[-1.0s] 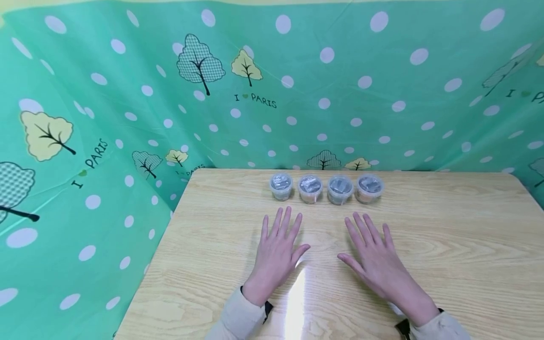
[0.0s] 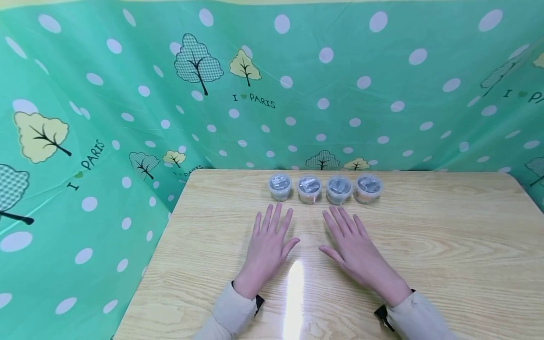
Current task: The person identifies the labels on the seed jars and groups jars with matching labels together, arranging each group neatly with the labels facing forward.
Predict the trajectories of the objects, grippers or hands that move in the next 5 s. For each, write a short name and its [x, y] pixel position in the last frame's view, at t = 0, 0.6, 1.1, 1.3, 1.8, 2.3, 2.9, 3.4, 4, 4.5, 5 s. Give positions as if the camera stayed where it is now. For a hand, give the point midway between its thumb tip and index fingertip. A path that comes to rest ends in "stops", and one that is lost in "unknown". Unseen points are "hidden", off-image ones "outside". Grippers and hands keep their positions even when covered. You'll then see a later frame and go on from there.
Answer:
left hand: [293, 226] [285, 218] [279, 209] [277, 206] [274, 198] [271, 192] [273, 188] [275, 187] [277, 188] [276, 187] [275, 183]
right hand: [321, 231] [307, 225] [299, 217] [296, 212] [288, 202] [282, 194] [279, 188] [278, 186] [281, 188] [279, 188] [277, 183]

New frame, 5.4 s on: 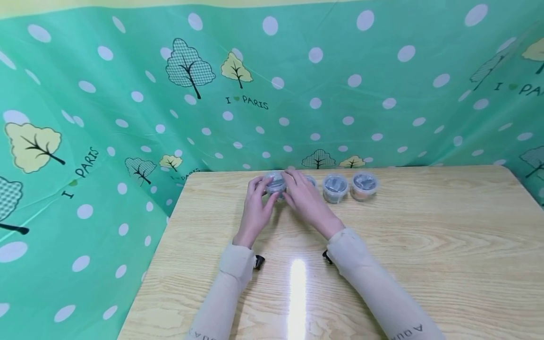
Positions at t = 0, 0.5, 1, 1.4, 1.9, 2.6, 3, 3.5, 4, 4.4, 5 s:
clear seed jar with teal label: [275, 183] [278, 189] [285, 194] [294, 200] [302, 204] [309, 205] [313, 208] [317, 209] stops
left hand: [272, 186] [275, 189] [282, 197] [289, 204] [295, 205] [301, 203] [306, 211] [310, 212] stops
right hand: [279, 183] [283, 186] [291, 192] [299, 198] [305, 202] [313, 202] [317, 205] [321, 205] [323, 202] stops

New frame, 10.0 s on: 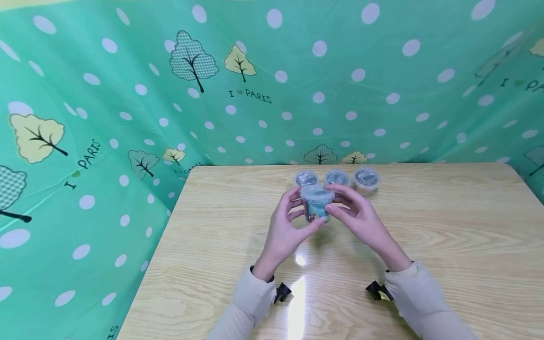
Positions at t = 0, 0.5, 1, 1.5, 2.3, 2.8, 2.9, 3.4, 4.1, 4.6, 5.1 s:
clear seed jar with teal label: [317, 202] [315, 205] [315, 205] [315, 203] [317, 206] [316, 204] [316, 203] [315, 202] [310, 203] [303, 204] [297, 207]
left hand: [310, 203] [308, 205] [308, 205] [309, 205] [308, 206] [306, 202] [305, 200] [303, 198] [299, 201] [293, 200] [288, 201]
right hand: [324, 198] [324, 198] [323, 200] [324, 199] [326, 199] [326, 199] [325, 199] [328, 193] [320, 198] [314, 201] [306, 205]

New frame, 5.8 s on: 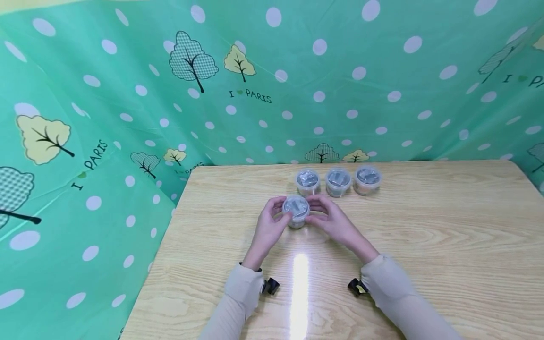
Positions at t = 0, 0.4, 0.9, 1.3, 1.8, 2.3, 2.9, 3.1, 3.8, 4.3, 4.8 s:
left hand: [287, 206] [285, 207] [285, 207] [285, 207] [285, 204] [285, 195] [287, 188] [288, 186] [289, 184] stops

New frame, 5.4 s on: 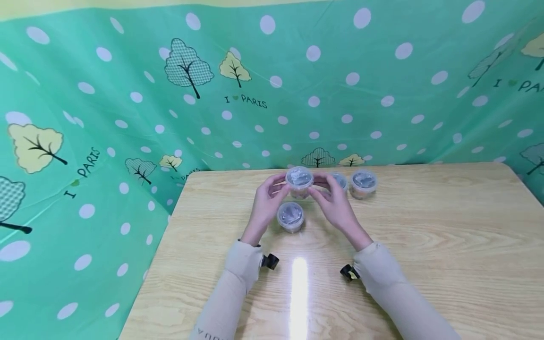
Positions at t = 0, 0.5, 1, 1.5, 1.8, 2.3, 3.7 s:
clear seed jar with orange label: [299, 181] [302, 186] [307, 194] [310, 199] [312, 201] stops
left hand: [286, 180] [287, 183] [292, 190] [294, 194] [297, 198] [303, 202] [302, 202]
right hand: [308, 182] [312, 184] [320, 189] [322, 192] stops

